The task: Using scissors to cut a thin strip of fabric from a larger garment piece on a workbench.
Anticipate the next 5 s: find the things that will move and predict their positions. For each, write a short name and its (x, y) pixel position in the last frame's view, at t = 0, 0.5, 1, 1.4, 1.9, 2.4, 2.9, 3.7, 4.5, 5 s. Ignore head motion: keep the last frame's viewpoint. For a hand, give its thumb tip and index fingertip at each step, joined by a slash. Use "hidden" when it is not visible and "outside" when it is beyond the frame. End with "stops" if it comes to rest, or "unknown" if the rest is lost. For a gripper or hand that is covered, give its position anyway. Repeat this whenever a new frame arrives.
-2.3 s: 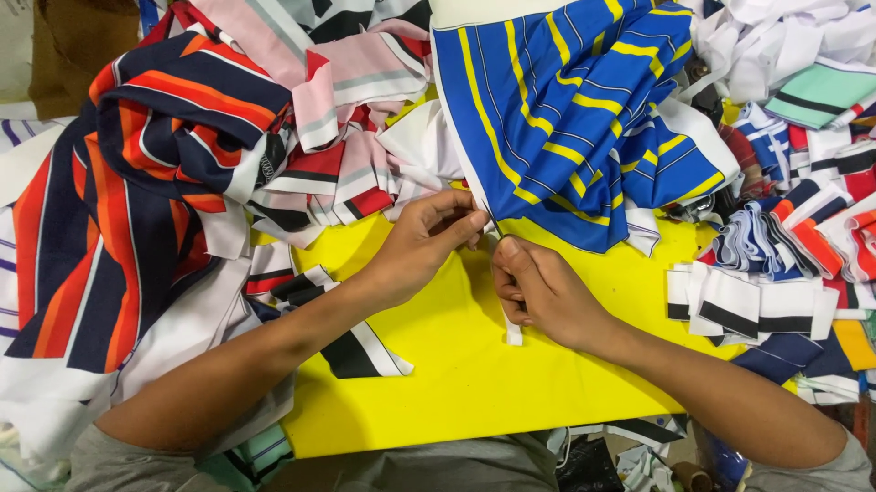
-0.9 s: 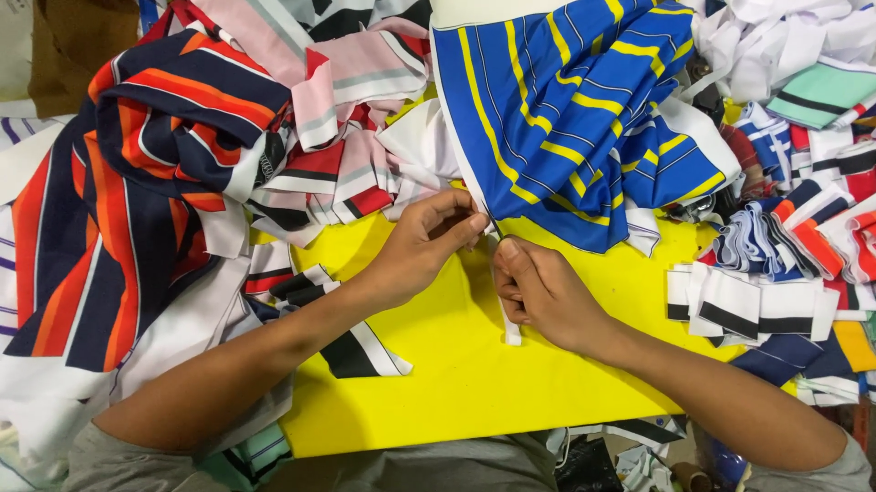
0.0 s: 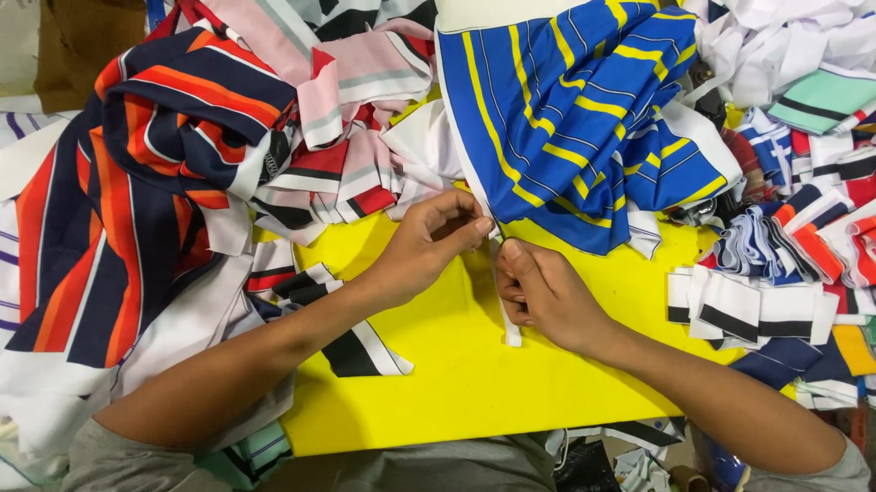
left hand: (488, 220)/(491, 221) (479, 208)/(485, 205) (481, 210)/(490, 207) (482, 212)/(490, 210) (487, 215)/(495, 210) (489, 218)/(494, 212) (490, 219)/(494, 212) (479, 208)/(488, 203) (475, 204)/(477, 187) (476, 199)/(481, 190)

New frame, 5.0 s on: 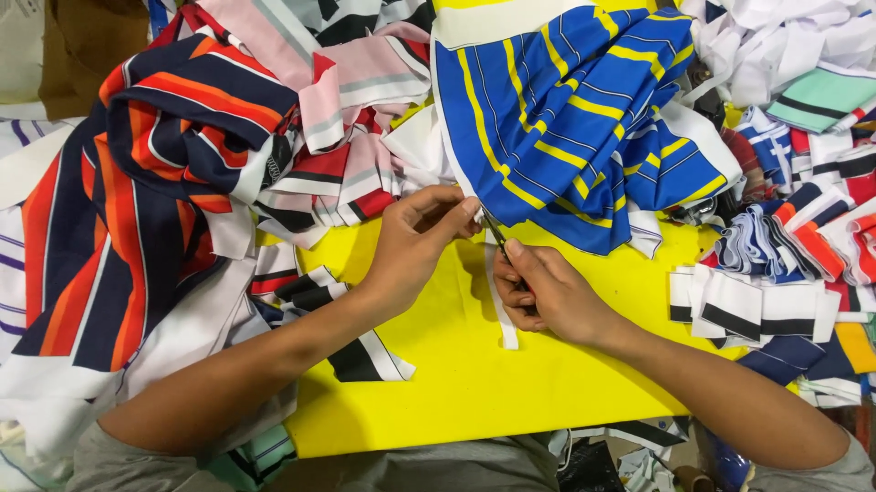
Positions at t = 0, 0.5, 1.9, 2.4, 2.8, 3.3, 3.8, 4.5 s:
left hand: (475, 202)/(479, 193) (475, 209)/(464, 186) (475, 209)/(473, 202) (485, 216)/(484, 214) (489, 216)/(486, 213) (492, 219)/(489, 215) stops

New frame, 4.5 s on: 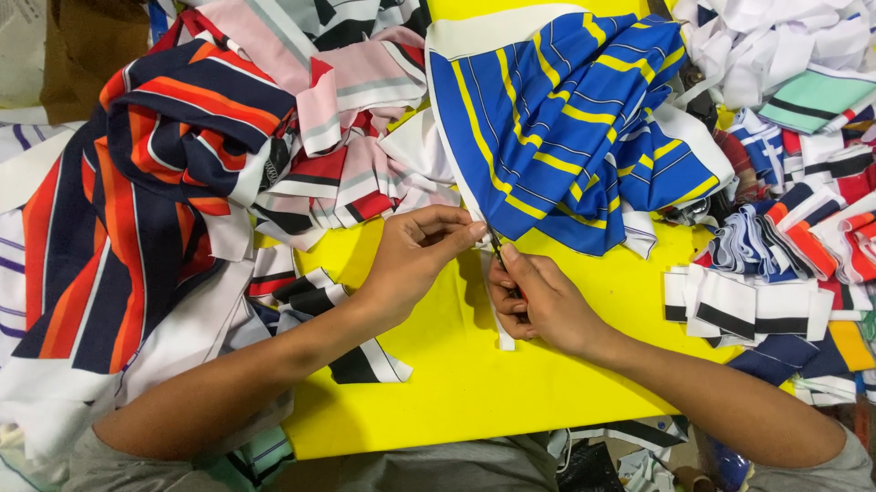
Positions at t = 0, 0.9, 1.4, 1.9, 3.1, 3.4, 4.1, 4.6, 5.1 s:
small red-handled scissors: (500, 251) (501, 251) (501, 252) (508, 258) (502, 257) (501, 255) (519, 249) (498, 249) (507, 257)
left hand: (487, 224)/(485, 218) (490, 235)/(488, 226) (481, 217)/(482, 211) (484, 224)/(488, 219) (487, 233)/(487, 225) (482, 230)/(484, 222) (460, 205)/(472, 205) (466, 195)/(474, 203) (471, 202)/(474, 206)
right hand: (512, 241)/(505, 292) (511, 240)/(503, 289) (512, 244)/(504, 293) (516, 239)/(505, 290) (513, 241)/(503, 291) (512, 242)/(503, 291) (532, 229)/(513, 274) (511, 242)/(501, 289) (514, 246)/(500, 289)

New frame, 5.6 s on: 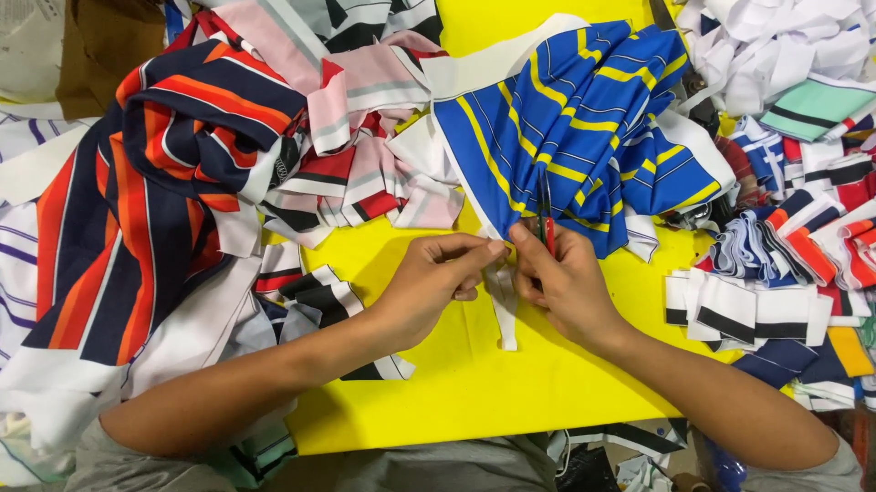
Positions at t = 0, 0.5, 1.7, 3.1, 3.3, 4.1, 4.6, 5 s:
small red-handled scissors: (546, 223) (546, 225) (509, 268) (500, 266) (505, 270) (501, 264) (499, 261) (517, 252)
left hand: (498, 244)/(506, 250) (495, 240)/(493, 238) (480, 223)/(478, 212) (475, 233)/(472, 226) (477, 234)/(474, 228) (478, 237)/(476, 230) (481, 240)/(478, 234) (466, 232)/(465, 228)
right hand: (515, 230)/(510, 248) (506, 236)/(508, 248) (517, 245)/(510, 297) (506, 248)/(506, 298) (508, 247)/(506, 296) (507, 249)/(507, 300) (507, 248)/(508, 300) (523, 237)/(515, 289)

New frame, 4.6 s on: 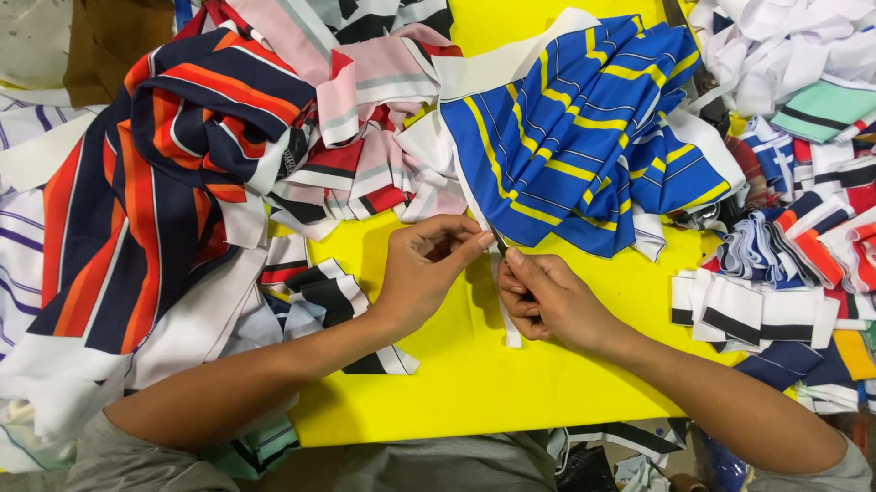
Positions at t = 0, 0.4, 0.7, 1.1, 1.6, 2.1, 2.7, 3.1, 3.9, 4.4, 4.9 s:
small red-handled scissors: (506, 257) (525, 248) (552, 227) (588, 229) (549, 230) (566, 232) (534, 253) (536, 247) (520, 271) (518, 266) (511, 266)
left hand: (490, 235)/(487, 228) (475, 226)/(474, 223) (488, 242)/(484, 243) (503, 242)/(491, 232) (481, 226)/(468, 208) (487, 236)/(490, 218) (487, 237)/(478, 206) (492, 240)/(463, 205) (485, 218)/(460, 197) (493, 233)/(466, 215) (492, 238)/(472, 223)
right hand: (515, 244)/(515, 296) (532, 233)/(522, 285) (531, 233)/(519, 266) (515, 238)/(560, 249) (526, 237)/(533, 269) (510, 246)/(544, 255) (534, 239)/(525, 282) (523, 257)/(507, 288) (530, 239)/(521, 298) (528, 239)/(518, 293) (522, 248)/(516, 299)

